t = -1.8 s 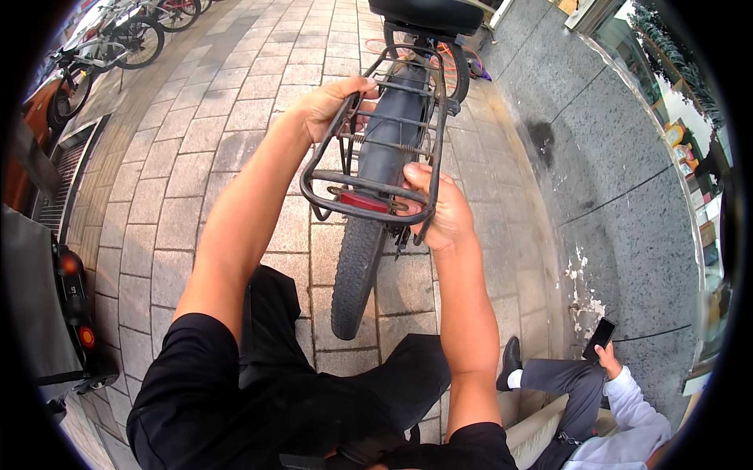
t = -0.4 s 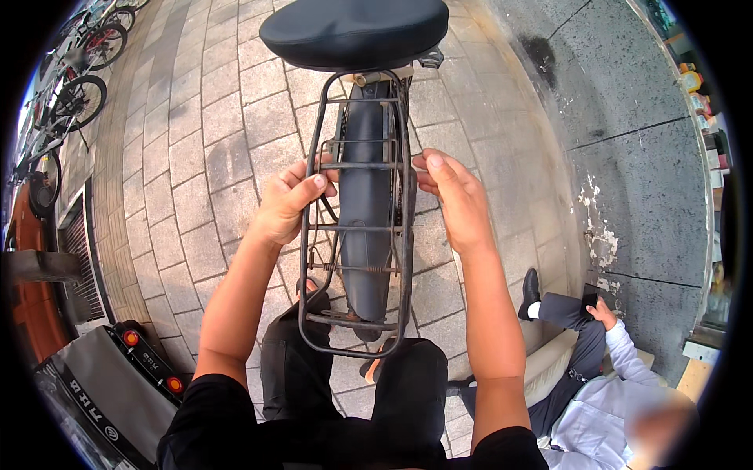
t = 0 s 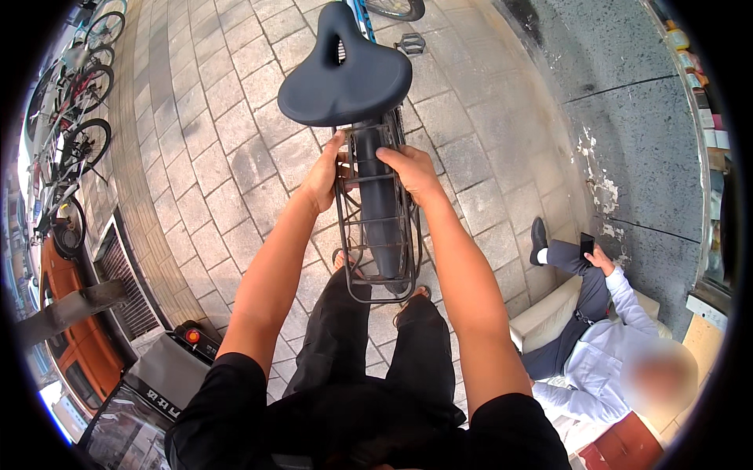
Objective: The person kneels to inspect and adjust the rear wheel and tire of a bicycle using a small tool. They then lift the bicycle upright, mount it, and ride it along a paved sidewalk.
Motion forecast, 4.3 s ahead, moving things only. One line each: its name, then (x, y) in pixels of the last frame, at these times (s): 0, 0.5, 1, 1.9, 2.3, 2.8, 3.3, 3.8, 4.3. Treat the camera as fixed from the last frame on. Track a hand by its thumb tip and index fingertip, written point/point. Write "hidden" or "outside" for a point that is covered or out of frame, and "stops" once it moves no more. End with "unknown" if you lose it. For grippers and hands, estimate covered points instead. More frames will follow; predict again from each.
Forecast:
black and blue bicycle: (365, 106) (361, 111) (366, 132) (382, 121) (384, 144) (371, 184) (368, 177) (366, 137) (361, 131)
left hand: (342, 138)/(355, 156) (347, 135)/(347, 165) (359, 136)/(353, 170) (371, 129)/(370, 169) (370, 127)/(366, 166) (357, 130)/(350, 168) (348, 130)/(343, 164) (337, 128)/(336, 160) (323, 130)/(322, 158)
right hand: (381, 152)/(381, 153) (375, 159)/(372, 158) (386, 160)/(392, 165) (405, 155)/(407, 157) (399, 150)/(404, 155) (384, 155)/(392, 163) (377, 156)/(380, 169) (369, 160)/(369, 175) (361, 164)/(362, 177)

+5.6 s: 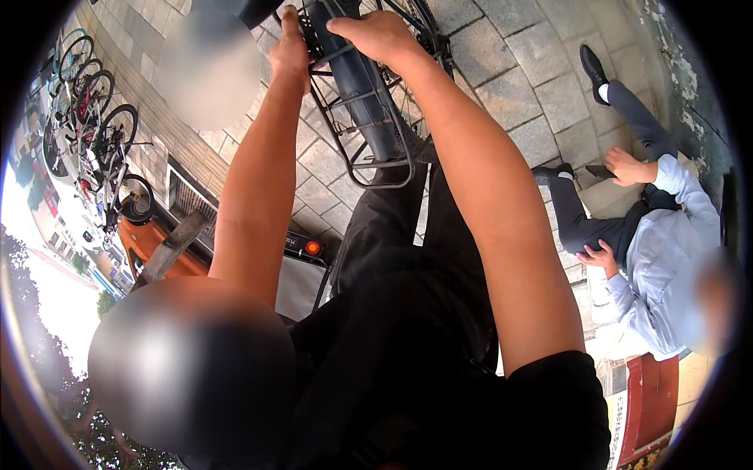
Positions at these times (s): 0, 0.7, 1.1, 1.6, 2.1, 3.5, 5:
black and blue bicycle: (347, 65) (371, 69) (378, 70) (371, 73) (374, 67) (361, 14) outside
left hand: (291, 9)/(309, 32) (305, 0)/(330, 30) (304, 2)/(329, 33) (313, 2)/(329, 34) (331, 10)/(334, 27) (379, 126)/(379, 118) (264, 159)/(264, 158)
right hand: (333, 31)/(355, 41) (348, 13)/(366, 26) (424, 126)/(427, 125) (406, 162)/(426, 159) (409, 160)/(421, 158) (445, 105)/(446, 100) (425, 113)/(442, 112)

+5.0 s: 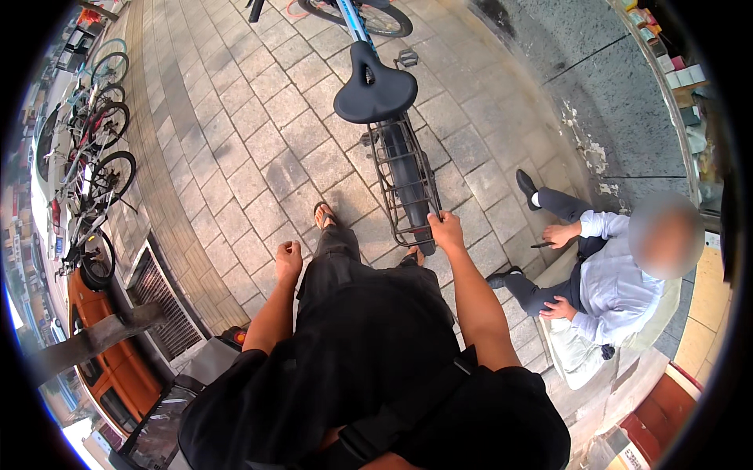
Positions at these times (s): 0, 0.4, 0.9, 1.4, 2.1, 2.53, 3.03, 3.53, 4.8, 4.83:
black and blue bicycle: (382, 100) (404, 111) (367, 72) (343, 72) (352, 42) (356, 66) (364, 91) (367, 104) (377, 99) (379, 98)
left hand: (296, 241)/(290, 244) (256, 158)/(252, 159) (274, 19)/(259, 15) (236, 43)/(225, 49) (232, 42)/(221, 48) (382, 51)/(384, 36) (388, 68)/(393, 54) (413, 107)/(421, 100) (421, 123)/(425, 121) (421, 127)/(426, 126)
right hand: (431, 215)/(438, 217) (445, 231)/(453, 240) (451, 238)/(452, 250) (404, 260)/(407, 273) (346, 97)/(360, 110) (335, 118)/(337, 128) (322, 106)/(322, 121) (311, 105)/(311, 117) (321, 100)/(322, 113) (322, 99)/(323, 113)

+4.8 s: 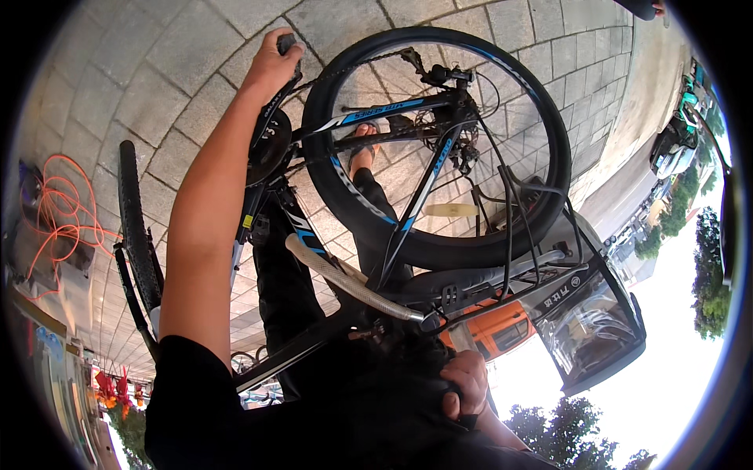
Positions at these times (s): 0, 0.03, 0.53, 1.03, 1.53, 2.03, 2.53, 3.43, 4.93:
black and blue bicycle: (329, 229) (328, 229) (322, 236) (331, 267) (306, 252) (297, 239) (292, 259) (293, 274) (315, 242)
left hand: (299, 49)/(285, 36) (314, 52)/(301, 37) (171, 186)/(169, 176) (171, 294)/(147, 281) (290, 402)/(293, 405) (283, 393)/(271, 390) (276, 404)/(272, 403) (275, 403)/(271, 404) (280, 390)/(277, 391)
right hand: (445, 394)/(448, 373) (445, 395)/(448, 373) (445, 396)/(448, 374) (443, 387)/(448, 367) (444, 376)/(448, 361) (482, 370)/(477, 351) (501, 365)/(489, 345) (512, 359)/(497, 336) (471, 389)/(468, 359)

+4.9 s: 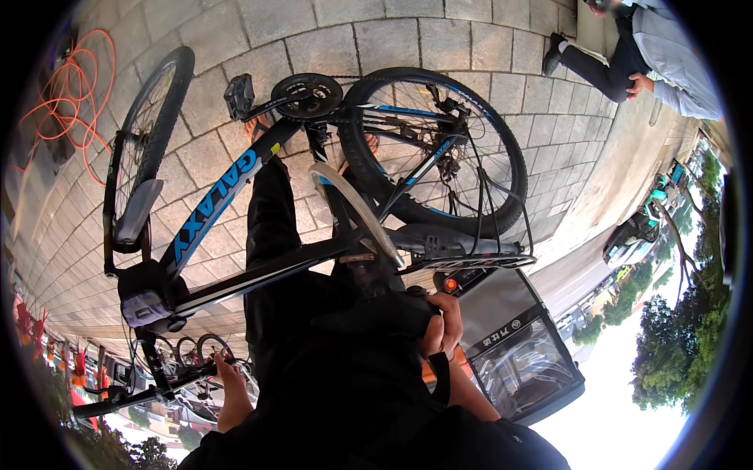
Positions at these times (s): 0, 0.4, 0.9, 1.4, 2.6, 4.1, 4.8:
black and blue bicycle: (312, 200) (307, 205) (308, 203) (312, 204) (305, 196) (305, 227) (261, 272)
left hand: (217, 353)/(213, 355) (220, 355)/(218, 358) (220, 355)/(217, 358) (216, 355)/(221, 358) (212, 342)/(210, 344) (204, 329)/(199, 329) (219, 338)/(203, 337)
right hand: (437, 317)/(432, 300) (440, 317)/(434, 298) (438, 317)/(433, 300) (435, 318)/(430, 299) (434, 292)/(434, 280) (438, 261)/(426, 239) (455, 243)/(442, 216)

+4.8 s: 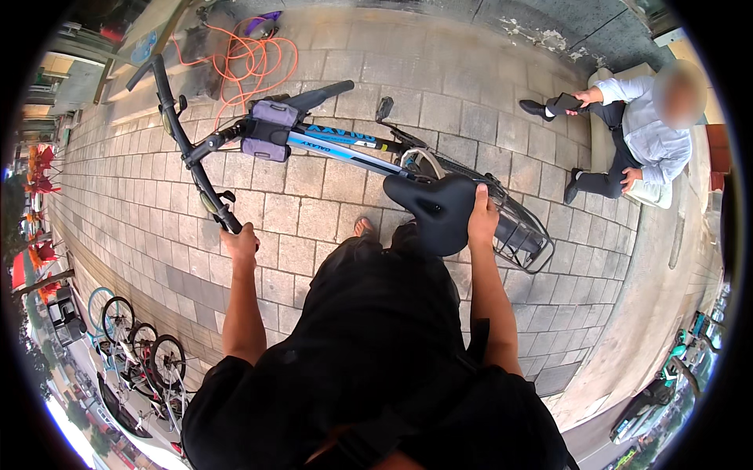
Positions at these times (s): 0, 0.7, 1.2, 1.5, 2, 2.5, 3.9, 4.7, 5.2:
black and blue bicycle: (359, 153) (374, 147) (337, 127) (310, 130) (308, 146) (334, 137) (291, 136) (202, 125) (132, 137)
left hand: (249, 224)/(231, 223) (228, 210)/(191, 202) (194, 192)/(165, 183) (181, 195)/(154, 187) (180, 218)/(157, 204) (183, 209)/(158, 188) (220, 243)/(189, 216) (178, 202)/(153, 201) (133, 174)/(120, 182)
right hand: (481, 186)/(474, 197) (513, 156)/(529, 167) (487, 130)/(510, 145) (463, 125)/(488, 137) (471, 149)/(495, 150) (347, 16)/outside (269, 34)/(266, 32) (172, 54)/(167, 54) (135, 78)/(130, 77)

